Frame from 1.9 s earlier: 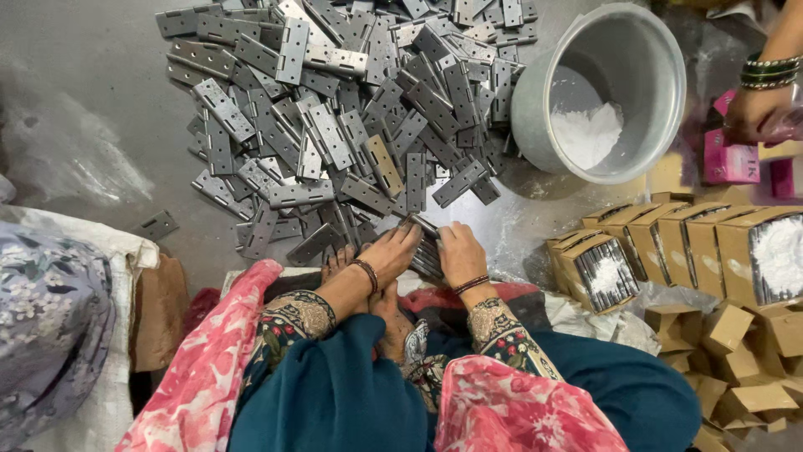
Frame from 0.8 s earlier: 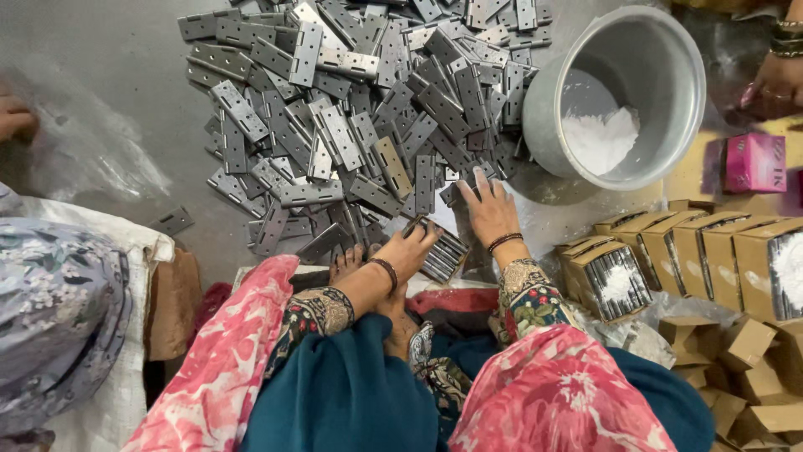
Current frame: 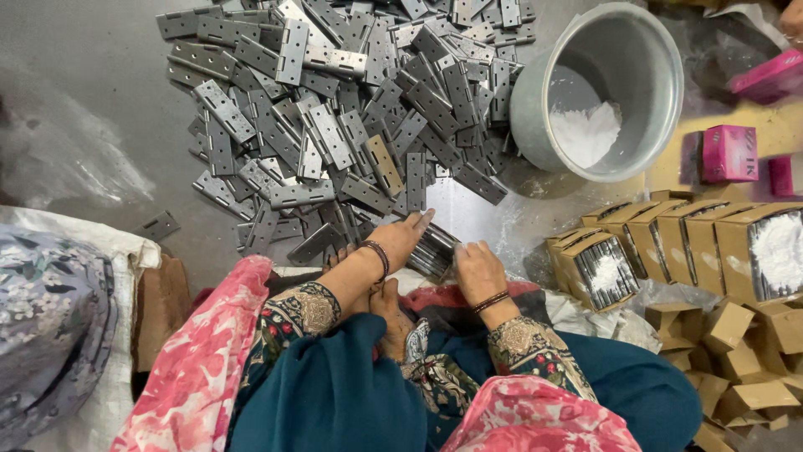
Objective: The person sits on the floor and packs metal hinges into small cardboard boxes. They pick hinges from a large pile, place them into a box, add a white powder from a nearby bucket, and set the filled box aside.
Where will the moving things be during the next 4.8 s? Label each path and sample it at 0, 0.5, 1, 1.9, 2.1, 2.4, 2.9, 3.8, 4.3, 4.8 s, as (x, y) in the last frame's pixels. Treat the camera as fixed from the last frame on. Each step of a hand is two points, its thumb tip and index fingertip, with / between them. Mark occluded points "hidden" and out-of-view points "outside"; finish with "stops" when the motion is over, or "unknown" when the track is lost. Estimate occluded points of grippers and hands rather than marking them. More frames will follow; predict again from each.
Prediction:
small cardboard box of hinges: (430, 251) (420, 244) (421, 247) (429, 238) (430, 230) (428, 234) (423, 238) (428, 228) (580, 247) (618, 249)
steel hinge: (444, 237) (427, 226) hidden hidden hidden hidden hidden hidden hidden hidden
left hand: (404, 243)/(430, 207) (402, 231)/(411, 227) (406, 216)/(409, 216) (418, 252)/(419, 237) (421, 260)/(432, 247) (414, 262)/(428, 247) (354, 196)/(359, 152) (354, 202)/(352, 160) (355, 201)/(349, 159) (348, 205)/(342, 166)
right hand: (461, 264)/(459, 254) (436, 250)/(433, 238) (446, 257)/(453, 237) (563, 138)/(570, 124) (560, 136)/(562, 126) (567, 134)/(572, 127) (532, 170)/(535, 159) (425, 257)/(420, 204) (554, 278)/(589, 223) (602, 279)/(649, 225)

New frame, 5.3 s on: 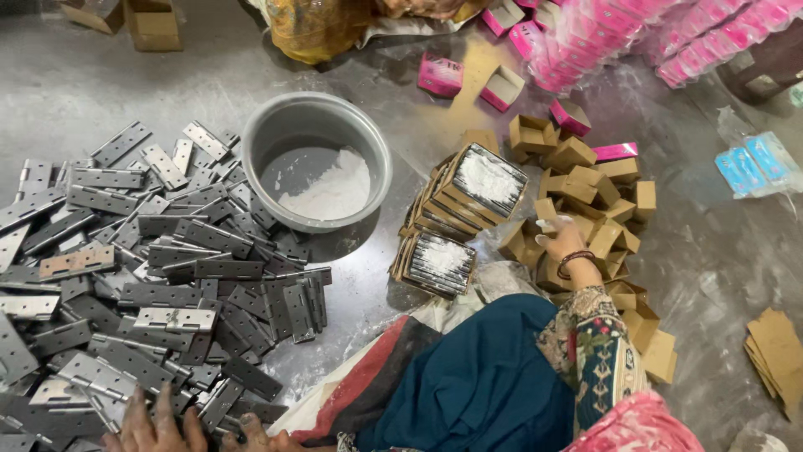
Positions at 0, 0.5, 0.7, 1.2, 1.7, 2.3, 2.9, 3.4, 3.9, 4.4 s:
small cardboard box: hidden (576, 234) (542, 261) (275, 385) (289, 369) (293, 365) (300, 362) (298, 366) (295, 367) (303, 361)
steel hinge: hidden hidden hidden hidden (314, 310) (298, 360) (301, 352) (296, 371) hidden hidden
left hand: (192, 409)/(167, 387) (196, 384)/(181, 356) (198, 375)/(190, 342) (254, 400)/(247, 371) (294, 399)/(297, 391) (306, 401)/(302, 395) (302, 403)/(300, 401) (300, 406)/(298, 401) (295, 397)/(294, 382) (299, 388)/(292, 376)
right hand: (535, 238)/(546, 221) (587, 229)/(600, 227) (558, 269)/(557, 260) (289, 353)/(278, 346) (335, 322)/(322, 302) (302, 360)/(298, 355) (315, 359)/(303, 357) (308, 371)/(300, 364) (317, 378)/(310, 373) (321, 318)/(314, 301)

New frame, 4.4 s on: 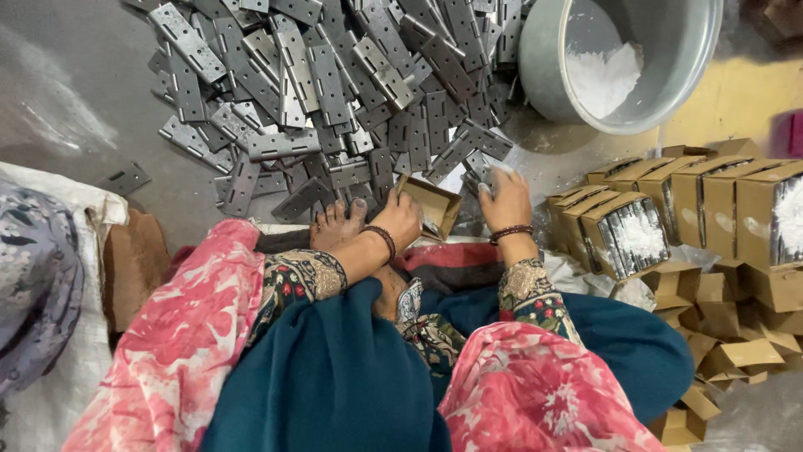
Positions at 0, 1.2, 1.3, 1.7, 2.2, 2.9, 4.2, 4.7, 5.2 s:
steel hinge: (482, 172) (424, 226) (426, 229) hidden hidden hidden hidden hidden hidden
steel hinge: hidden hidden hidden hidden hidden hidden (517, 136) (518, 178) hidden
left hand: (410, 224)/(410, 210) (404, 231)/(402, 226) (406, 232)/(407, 224) (406, 232)/(408, 222) (406, 230)/(406, 223) (407, 228)/(411, 217) stops
right hand: (480, 188)/(486, 170) (431, 230)/(429, 222) (432, 233)/(428, 225) (485, 197)/(497, 182) (482, 198)/(490, 199) (481, 207)/(495, 185) (474, 186)/(468, 166) (509, 194)/(522, 190) (432, 217)/(430, 206)

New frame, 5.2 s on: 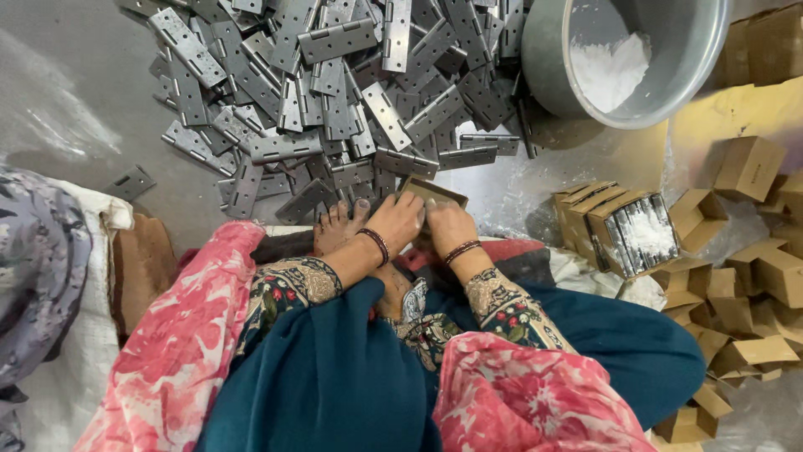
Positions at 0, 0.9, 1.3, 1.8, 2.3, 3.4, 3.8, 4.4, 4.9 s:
steel hinge: (467, 158) (467, 158) (464, 178) (431, 215) hidden hidden hidden hidden hidden
steel hinge: (489, 144) (485, 143) (493, 148) (493, 148) (505, 149) (425, 222) hidden hidden hidden
steel hinge: (406, 163) (406, 163) (406, 163) (406, 163) (406, 163) (406, 163) (403, 163) (487, 184) (503, 184)
left hand: (412, 222)/(415, 211) (419, 227)/(440, 205) (414, 230)/(437, 203) (416, 224)/(421, 210) (414, 227)/(418, 213) (413, 221)/(426, 194) (411, 226)/(417, 209) stops
right hand: (434, 216)/(432, 204) (472, 169)/(467, 144) (468, 194)/(480, 169) (445, 208)/(441, 202) (492, 168)/(518, 149) (437, 216)/(436, 204) (418, 172)/(424, 149) (485, 204)/(501, 182) (510, 193)/(520, 185)

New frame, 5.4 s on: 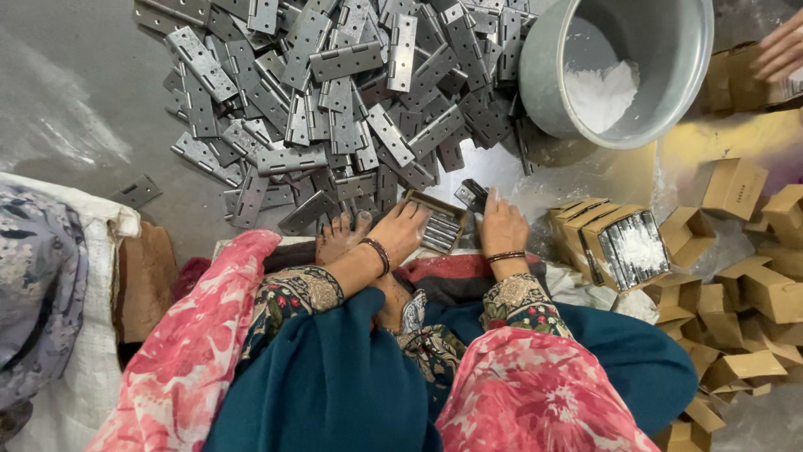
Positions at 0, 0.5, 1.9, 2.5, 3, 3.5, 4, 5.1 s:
steel hinge: (523, 147) (523, 147) (526, 144) (448, 205) (431, 201) (432, 197) hidden hidden
steel hinge: (435, 131) (435, 131) (435, 131) (435, 131) (435, 131) (435, 131) (445, 133) (451, 158)
left hand: (419, 231)/(426, 212) (418, 233)/(426, 212) (415, 233)/(424, 212) (418, 234)/(425, 213) (416, 234)/(419, 216) (417, 229)/(420, 211) (413, 233)/(419, 212) (404, 212)/(408, 209)
right hand: (479, 217)/(496, 187) (480, 217)/(490, 198) (513, 167)/(537, 146) (476, 223)/(475, 208) (459, 221)/(451, 204) (449, 207)/(451, 192) (450, 165)/(463, 156) (451, 230)/(453, 216)

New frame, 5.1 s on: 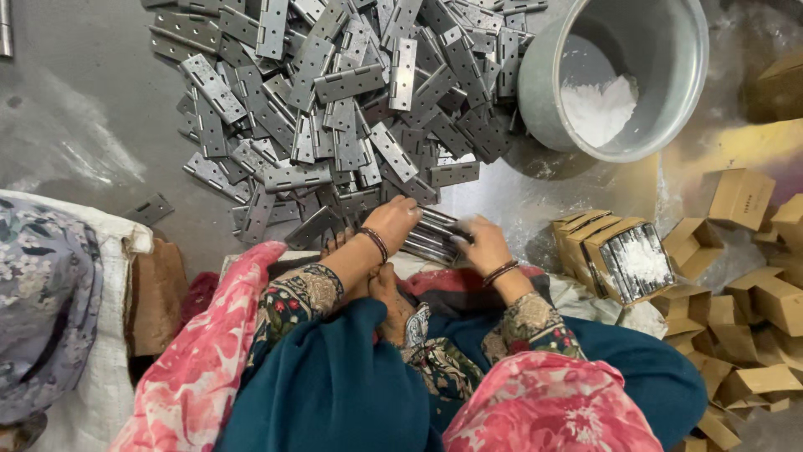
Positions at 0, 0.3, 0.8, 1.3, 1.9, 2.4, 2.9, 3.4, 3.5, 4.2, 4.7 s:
small cardboard box of hinges: (634, 260) (634, 260) (634, 260) (634, 260) (656, 251) (756, 193) outside (798, 142) stops
stack of filled cardboard boxes: (586, 247) (586, 247) (586, 247) (586, 247) (612, 230) (699, 184) (750, 143) (730, 144) stops
left hand: (408, 222)/(412, 219) (408, 212)/(414, 211) (413, 204)/(415, 197) (417, 209)/(415, 196) (417, 210)/(416, 197) (418, 212)/(416, 201) (416, 210)/(416, 200) (414, 214)/(414, 202) (415, 214)/(415, 204) (364, 206)/(374, 179) (362, 203)/(370, 179)
right hand: (455, 239)/(457, 225) (459, 238)/(472, 223) (493, 232)/(505, 221) (581, 256)/(567, 245) (628, 245)/(598, 227) (758, 209)/(704, 191) (800, 163)/(759, 158) (704, 104)/(714, 96) (610, 108)/(614, 97) (635, 105)/(647, 95) (444, 223)/(440, 209)

